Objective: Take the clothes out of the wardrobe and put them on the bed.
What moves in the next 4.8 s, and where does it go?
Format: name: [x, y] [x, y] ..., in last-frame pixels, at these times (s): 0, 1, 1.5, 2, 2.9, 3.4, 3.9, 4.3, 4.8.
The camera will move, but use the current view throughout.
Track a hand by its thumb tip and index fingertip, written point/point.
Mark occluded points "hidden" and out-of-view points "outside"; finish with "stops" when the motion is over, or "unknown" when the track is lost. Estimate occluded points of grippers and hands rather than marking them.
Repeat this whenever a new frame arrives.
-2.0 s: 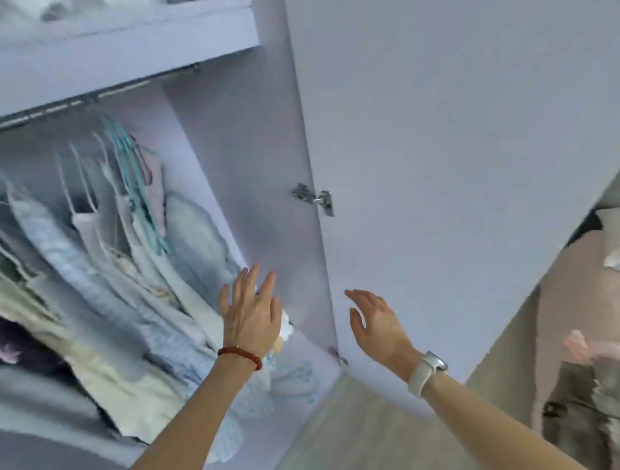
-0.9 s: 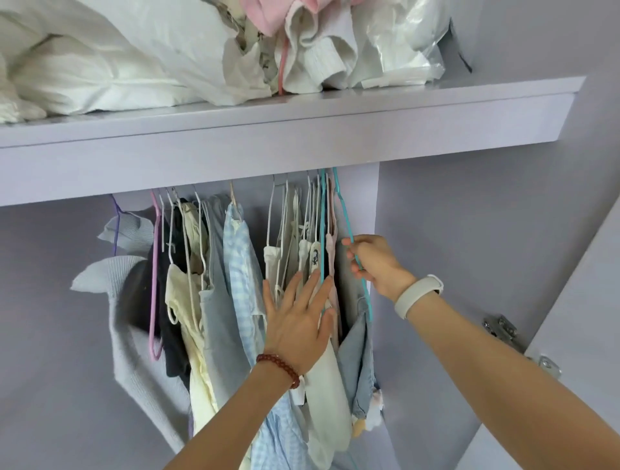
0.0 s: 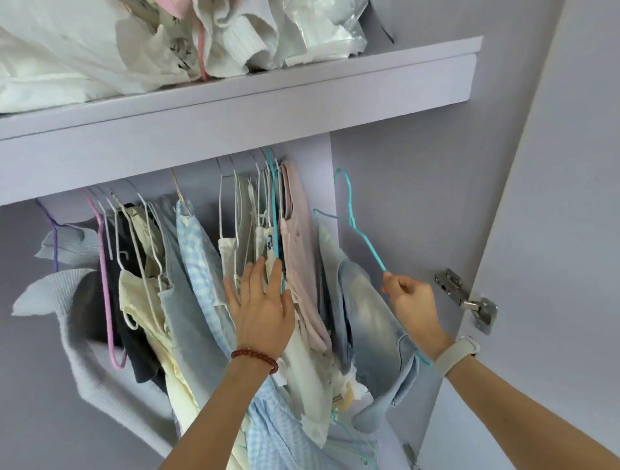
light blue jeans on teal hanger: [373, 339] outside hidden hidden hidden hidden hidden hidden hidden
left hand: [284, 289]/[277, 262] outside unknown

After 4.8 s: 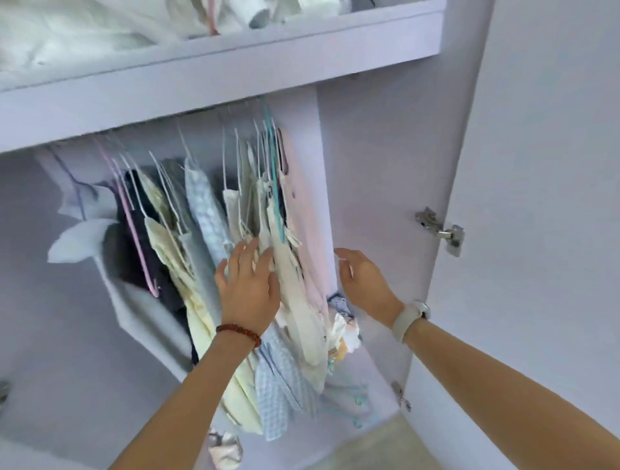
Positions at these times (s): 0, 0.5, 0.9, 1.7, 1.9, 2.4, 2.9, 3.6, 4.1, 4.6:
pink lettered T-shirt on hanger: [305, 233] [307, 237] [327, 230] [445, 423] outside outside hidden hidden hidden hidden
left hand: [269, 272]/[267, 255] [275, 227]/[268, 210] [274, 227]/[267, 208] [372, 319]/[375, 296] [436, 408]/[434, 376] outside unknown
right hand: [343, 260]/[335, 248] [292, 185]/[290, 169] [323, 147]/[322, 150] [470, 346]/[461, 353] outside unknown

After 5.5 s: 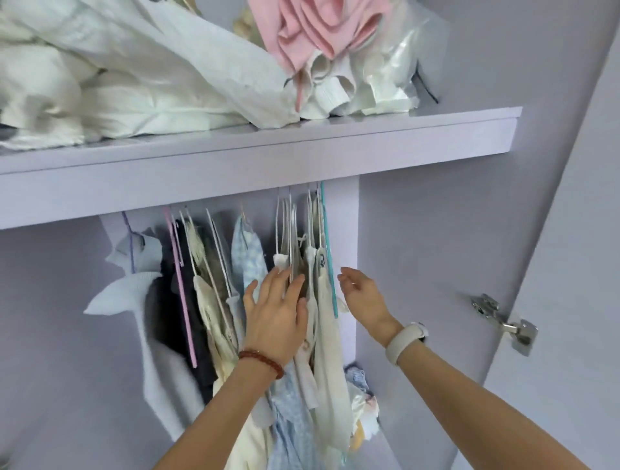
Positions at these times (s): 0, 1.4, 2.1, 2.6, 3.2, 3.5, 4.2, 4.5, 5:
white strappy dress on teal hanger: [331, 368] [406, 454] outside outside outside outside outside outside hidden
left hand: [299, 297]/[299, 282] [405, 441]/[400, 396] unknown
right hand: [343, 277]/[334, 271] outside unknown

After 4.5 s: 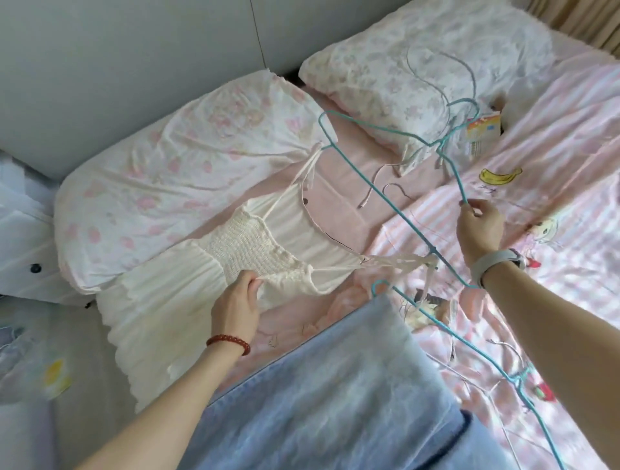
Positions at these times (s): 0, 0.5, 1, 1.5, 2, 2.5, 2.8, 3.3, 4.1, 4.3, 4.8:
white strappy dress on teal hanger: [228, 266] [286, 243] [262, 250] stops
left hand: [256, 276]/[255, 281] [373, 236]/[373, 239] [354, 266]/[353, 245] [215, 408]/[210, 360] outside unknown
right hand: [466, 203]/[463, 200] [524, 189]/[513, 197] [497, 233]/[509, 213] [312, 407]/[321, 359] outside unknown

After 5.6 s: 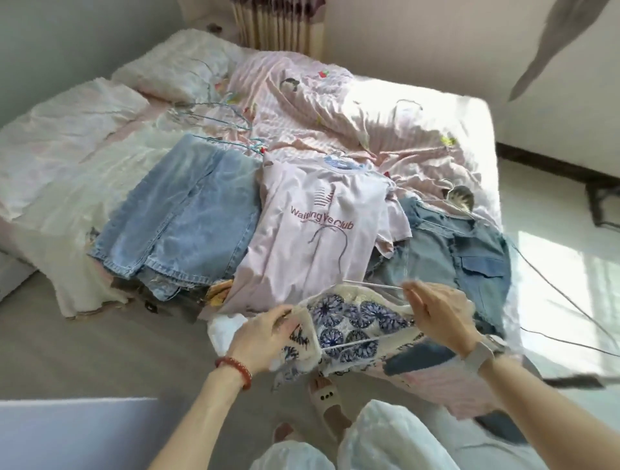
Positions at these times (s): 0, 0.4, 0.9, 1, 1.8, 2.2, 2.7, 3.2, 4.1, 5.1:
blue and cream crochet top on hanger: [344, 334] [455, 284] [467, 241] [462, 248] [440, 274] stops
white paw-print T-shirt on hanger: hidden hidden hidden hidden hidden hidden hidden hidden outside [232, 336]
left hand: [295, 315]/[298, 307] [423, 206]/[420, 207] [439, 177]/[437, 173] [430, 192]/[429, 185] [330, 191]/[322, 185] outside unknown
right hand: [407, 280]/[399, 287] [547, 217]/[539, 218] [516, 193]/[509, 191] [501, 201]/[495, 198] [380, 173]/[374, 176] [139, 344]/[136, 341] unknown

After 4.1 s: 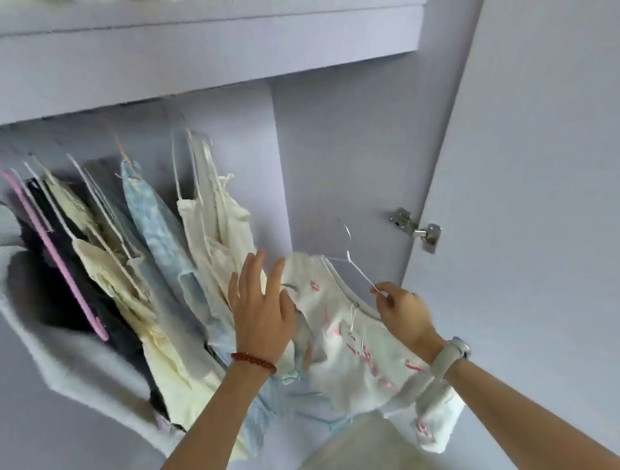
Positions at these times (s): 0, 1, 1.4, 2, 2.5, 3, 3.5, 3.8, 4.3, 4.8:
white paw-print T-shirt on hanger: [354, 344] outside hidden hidden hidden hidden hidden hidden hidden hidden
cream smocked tie-strap dress on hanger: [231, 223] [231, 223] [231, 223] [231, 223] [231, 223] [231, 223] [231, 223] [231, 223] [238, 259] [256, 259]

